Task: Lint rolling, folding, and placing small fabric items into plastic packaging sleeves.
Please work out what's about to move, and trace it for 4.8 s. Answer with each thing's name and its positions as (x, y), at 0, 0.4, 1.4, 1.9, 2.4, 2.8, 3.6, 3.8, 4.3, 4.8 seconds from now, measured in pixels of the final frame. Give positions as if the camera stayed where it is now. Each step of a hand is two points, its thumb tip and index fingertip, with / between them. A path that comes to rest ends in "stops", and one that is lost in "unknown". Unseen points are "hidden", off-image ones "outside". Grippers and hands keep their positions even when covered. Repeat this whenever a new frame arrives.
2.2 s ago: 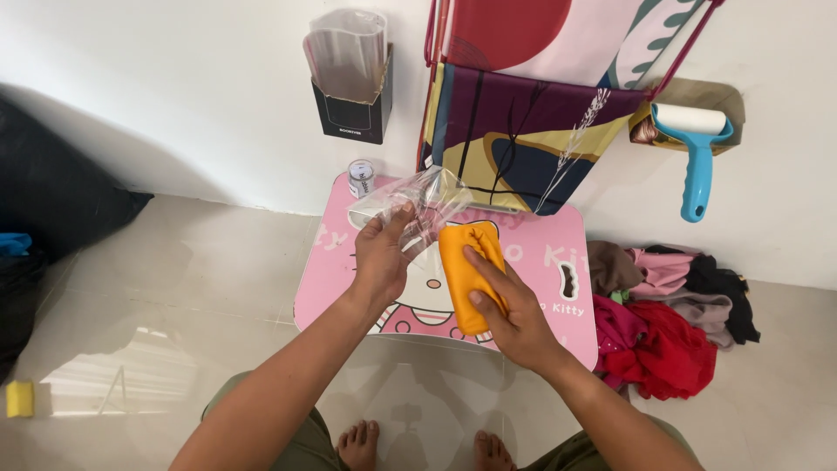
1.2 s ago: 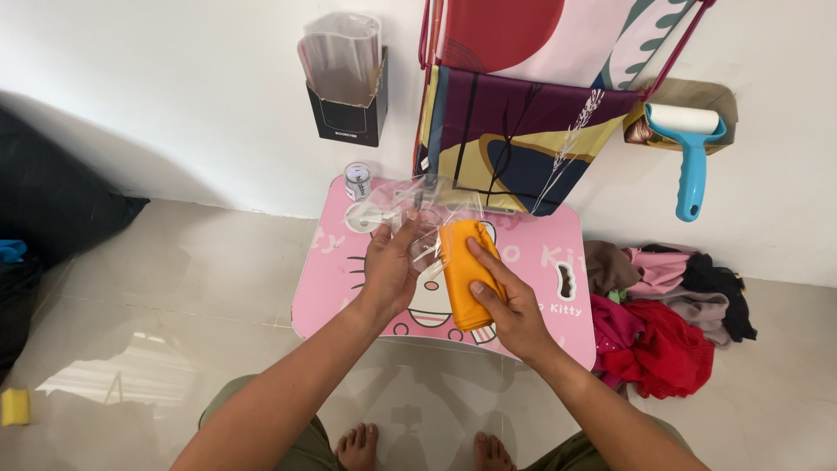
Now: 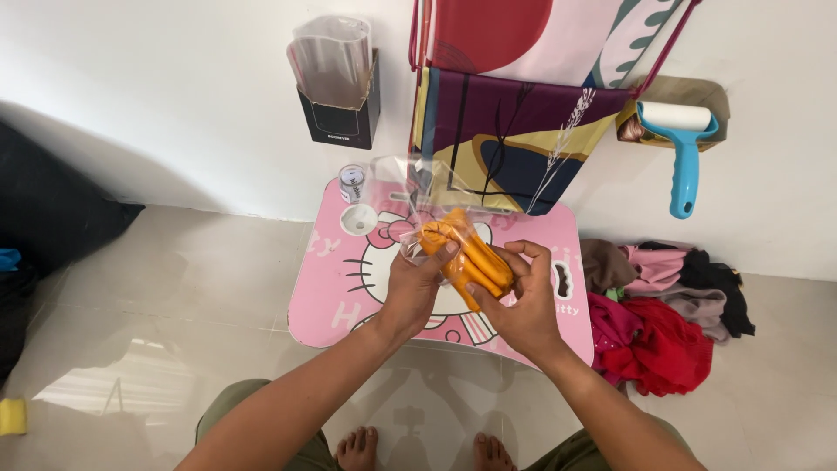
folded orange cloth: (467, 258) (457, 236) (443, 239) (427, 235) (409, 218) (408, 212) (422, 219) (428, 227) (432, 232) (440, 238)
clear plastic sleeve with label: (429, 220) (437, 220) (454, 244) (445, 250) (431, 241) (427, 231) (438, 237) (440, 241) (446, 251) (454, 259)
left hand: (458, 248)/(439, 226) (486, 268)/(464, 233) (452, 249)/(453, 231) (409, 223)/(435, 216) (384, 212)/(401, 204) (383, 209)/(401, 200) (412, 230)/(422, 215) (407, 222)/(426, 216) (398, 214)/(430, 215) (423, 229)/(433, 224)
right hand: (469, 288)/(511, 247) (472, 278)/(533, 224) (481, 282)/(538, 225) (474, 287)/(524, 216) (465, 307)/(489, 309) (481, 292)/(461, 269) (473, 289)/(452, 252) (479, 302)/(438, 269) (458, 292)/(448, 251) (460, 295)/(448, 248)

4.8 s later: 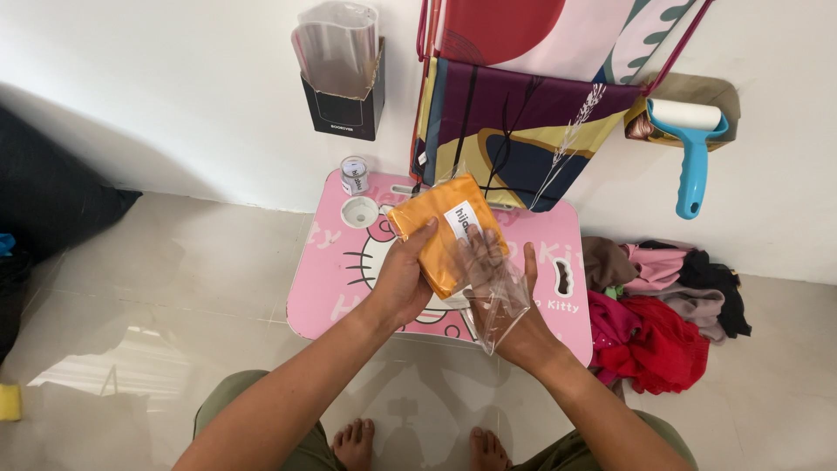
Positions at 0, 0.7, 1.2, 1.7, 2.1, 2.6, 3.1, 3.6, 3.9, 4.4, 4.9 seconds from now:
folded orange cloth: (447, 234) (447, 235) (447, 241) (449, 242) (440, 235) (411, 213) (418, 218) (410, 199) (405, 196) (459, 228) (486, 281)
clear plastic sleeve with label: (460, 255) (460, 256) (459, 260) (463, 260) (459, 251) (435, 226) (450, 230) (443, 211) (451, 200) (491, 216) (494, 244)
left hand: (430, 224)/(439, 219) (416, 213)/(446, 214) (421, 216)/(443, 221) (430, 225)/(445, 227) (438, 236)/(438, 228) (405, 206)/(416, 200) (411, 225)/(414, 213) (411, 225)/(404, 205) (410, 218)/(405, 192) (483, 278)/(456, 243) (464, 257)/(441, 214)
right hand: (466, 292)/(455, 245) (463, 298)/(437, 266) (460, 312)/(440, 276) (478, 292)/(463, 257) (483, 280)/(477, 246) (508, 259)/(509, 246) (550, 232)/(549, 229) (565, 232)/(545, 242) (611, 233)/(541, 216) (500, 234)/(513, 229) (522, 268)/(521, 244)

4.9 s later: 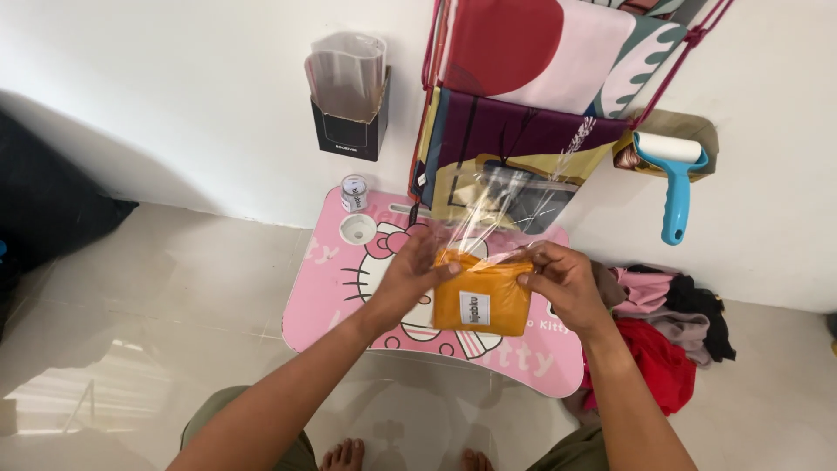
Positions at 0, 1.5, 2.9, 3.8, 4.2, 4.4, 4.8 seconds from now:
folded orange cloth: (481, 294) (441, 277) (452, 272) (441, 319) (440, 314) (440, 309) (442, 308)
clear plastic sleeve with label: (489, 259) (454, 249) (458, 251) (441, 309) stops
left hand: (461, 271)/(438, 230) (418, 224)/(420, 222) (415, 252)/(419, 247) (405, 309)/(406, 310) (408, 308)/(406, 303) (413, 307)/(401, 288) (424, 315)/(430, 276)
right hand: (516, 282)/(515, 260) (501, 248)/(499, 244) (494, 266)/(497, 261) (484, 320)/(480, 314) (472, 340)/(471, 313) (474, 329)/(474, 311) (472, 320)/(477, 312)

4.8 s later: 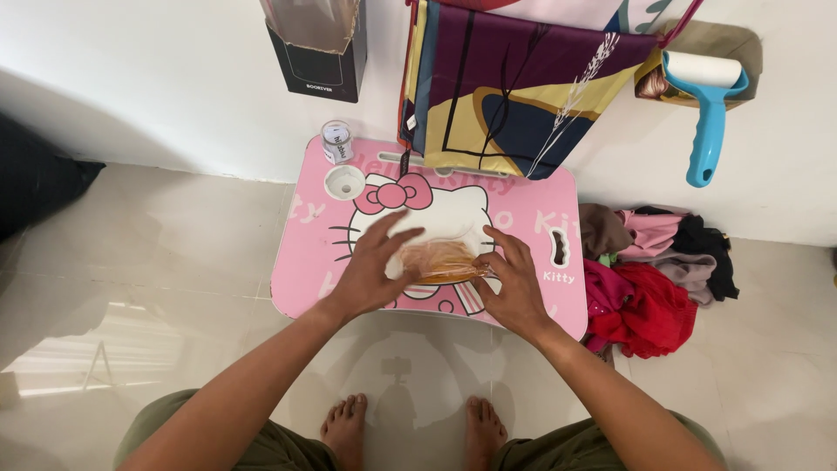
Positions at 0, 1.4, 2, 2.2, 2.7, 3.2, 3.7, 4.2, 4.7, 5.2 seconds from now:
left hand: (419, 272)/(424, 229) (417, 264)/(399, 241) (449, 276)/(427, 234) (452, 281)/(432, 240) (447, 276)/(429, 239) (447, 277)/(428, 240) (446, 276)/(428, 240) (444, 275)/(429, 239) (434, 271)/(428, 239) (433, 272)/(419, 230)
right hand: (472, 275)/(476, 265) (455, 273)/(476, 240) (428, 319)/(445, 237) (428, 330)/(440, 239) (426, 327)/(438, 238) (425, 325)/(436, 239) (424, 325)/(436, 240) (424, 324)/(437, 239) (438, 268)/(451, 225) (458, 251)/(472, 243)

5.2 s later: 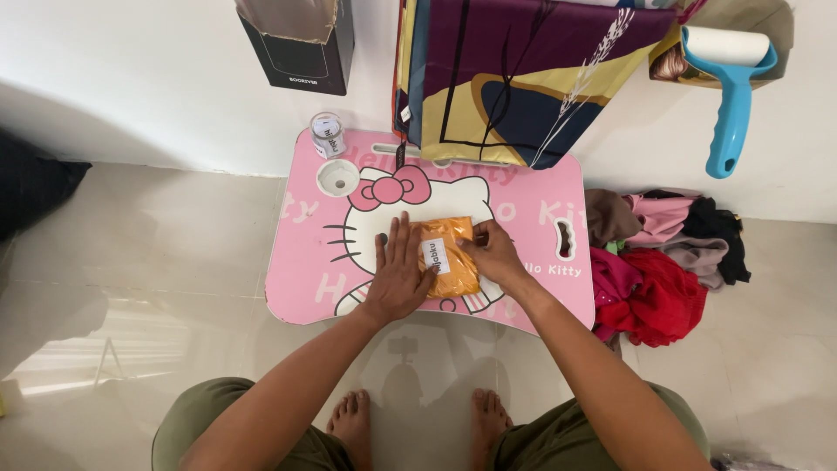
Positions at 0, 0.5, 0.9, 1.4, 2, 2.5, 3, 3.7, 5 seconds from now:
folded orange cloth: (442, 256) (452, 228) (451, 225) (478, 211) outside outside outside hidden hidden
clear plastic sleeve with label: (442, 256) (452, 228) (451, 225) (478, 211) outside outside outside hidden hidden
pink cloth: (658, 218) (658, 218) (658, 218) (658, 218) (658, 218) (658, 218) (658, 218) (620, 222) (532, 274)
red cloth: (666, 298) (666, 298) (666, 298) (666, 298) (666, 298) (666, 298) (666, 298) (651, 291) (582, 365)
left hand: (433, 267)/(418, 225) (430, 225)/(422, 223) (431, 214)/(431, 227) (462, 210)/(459, 218) outside (719, 413)/(747, 371) (473, 355)/(481, 303) (505, 319)/(507, 273) (493, 198)/(509, 215)
right hand: (458, 244)/(472, 234) (488, 203)/(492, 202) (481, 211)/(486, 204) (528, 216)/(540, 189) outside outside (631, 272)/(638, 264) (647, 241)/(648, 244) (716, 144)/(722, 138)

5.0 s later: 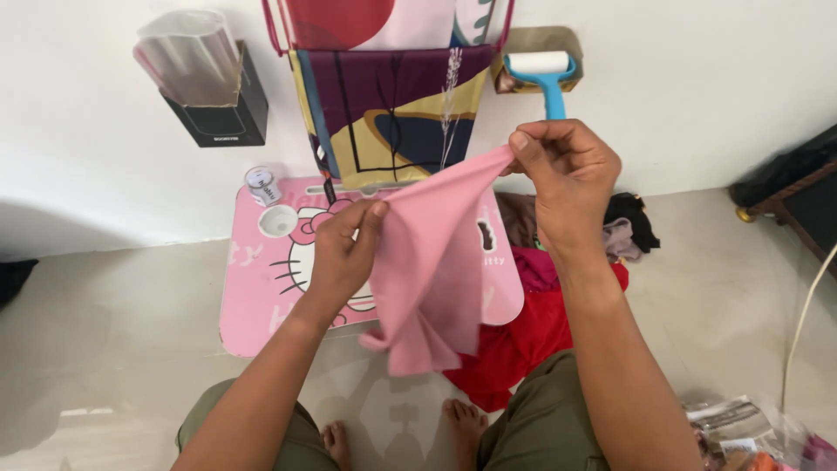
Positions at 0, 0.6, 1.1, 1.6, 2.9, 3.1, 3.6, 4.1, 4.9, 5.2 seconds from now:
pink cloth: (432, 262) (386, 252) (415, 223) (396, 316) (451, 267) (447, 262) (389, 301) (421, 262) (357, 323) (393, 301)
left hand: (380, 204)/(398, 215) (304, 171)/(295, 156) (421, 259)/(423, 260) (388, 250)/(399, 261) (351, 333)/(349, 335) (304, 262)/(314, 262) (355, 248)/(367, 253) (310, 323)/(310, 314) (349, 317)/(351, 325) (314, 307)/(316, 309)
right hand: (516, 135)/(522, 130) (416, 224)/(418, 235) (458, 176)/(452, 182) (421, 294)/(425, 231) (559, 149)/(538, 144) (568, 146)/(556, 143) (399, 274)/(393, 205) (530, 153)/(541, 154) (399, 301)/(429, 286) (453, 246)/(486, 247)

